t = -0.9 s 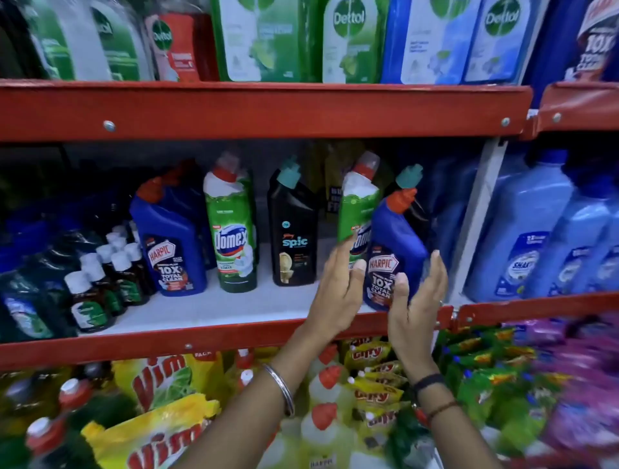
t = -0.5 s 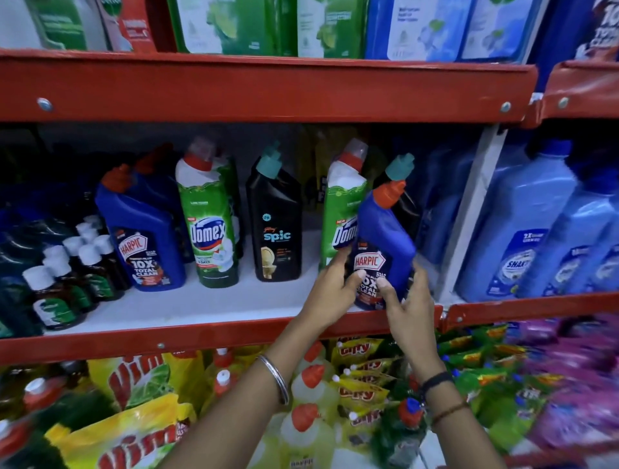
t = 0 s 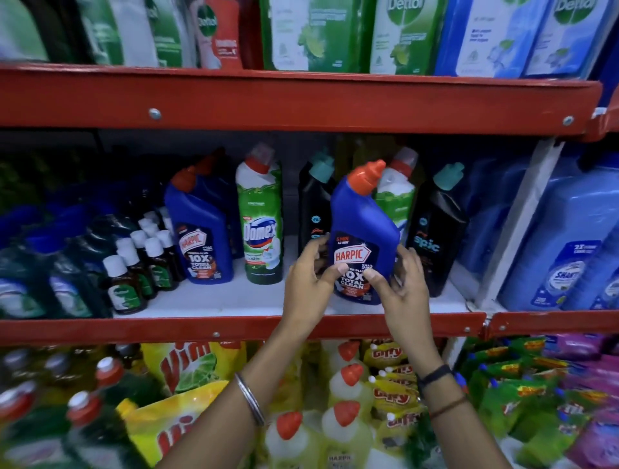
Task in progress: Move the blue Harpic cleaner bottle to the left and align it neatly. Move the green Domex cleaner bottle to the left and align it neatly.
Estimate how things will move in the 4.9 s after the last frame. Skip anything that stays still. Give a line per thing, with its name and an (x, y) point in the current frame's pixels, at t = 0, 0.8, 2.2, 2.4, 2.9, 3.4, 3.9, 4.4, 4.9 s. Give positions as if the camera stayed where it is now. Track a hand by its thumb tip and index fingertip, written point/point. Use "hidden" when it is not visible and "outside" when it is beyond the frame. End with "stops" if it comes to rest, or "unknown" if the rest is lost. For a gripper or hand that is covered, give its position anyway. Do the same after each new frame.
blue Harpic cleaner bottle: (362, 237) (185, 249) stops
green Domex cleaner bottle: (395, 211) (395, 211) (395, 211) (392, 220) (378, 226) (289, 231) (259, 236) stops
left hand: (345, 265)/(337, 237) (170, 272)/(161, 249) (373, 261)/(367, 244) (379, 258)/(374, 241) (361, 253)/(357, 236) (273, 260)/(267, 242) (240, 268)/(235, 236) (272, 268)/(240, 228) (395, 253)/(396, 231)
right hand: (367, 267)/(383, 240) (195, 274)/(220, 248) (392, 255)/(399, 237) (393, 261)/(399, 232) (377, 262)/(390, 235) (292, 270)/(305, 243) (263, 271)/(278, 247) (300, 262)/(308, 242) (440, 258)/(478, 243)

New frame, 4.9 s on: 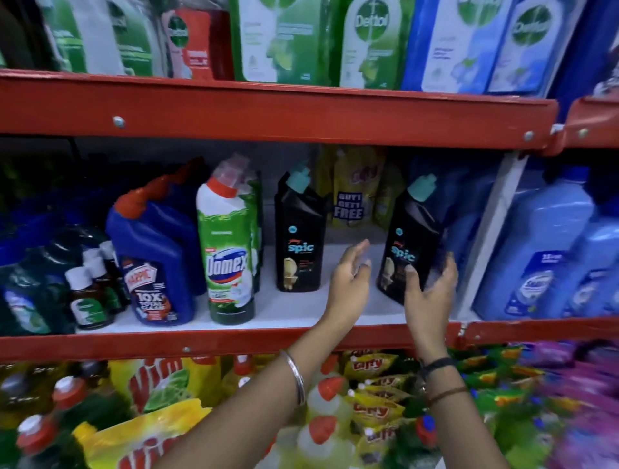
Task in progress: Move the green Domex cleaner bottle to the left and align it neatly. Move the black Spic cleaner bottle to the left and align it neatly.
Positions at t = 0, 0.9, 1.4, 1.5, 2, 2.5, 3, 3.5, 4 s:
black Spic cleaner bottle: (410, 244) (385, 246) (312, 245) (304, 246) (297, 252) stops
left hand: (367, 263)/(368, 242) (364, 252)/(363, 245) (295, 256)/(287, 242) (288, 258)/(280, 243) (264, 263)/(274, 247) (251, 274)/(266, 243) (251, 275)/(266, 245) (186, 288)/(195, 257) (174, 278)/(196, 248)
right hand: (412, 268)/(448, 253) (390, 270)/(400, 253) (321, 271)/(326, 250) (313, 273)/(319, 251) (314, 272)/(319, 255) (352, 270)/(324, 260) (346, 271)/(323, 261) (243, 293)/(250, 261) (238, 277)/(232, 258)

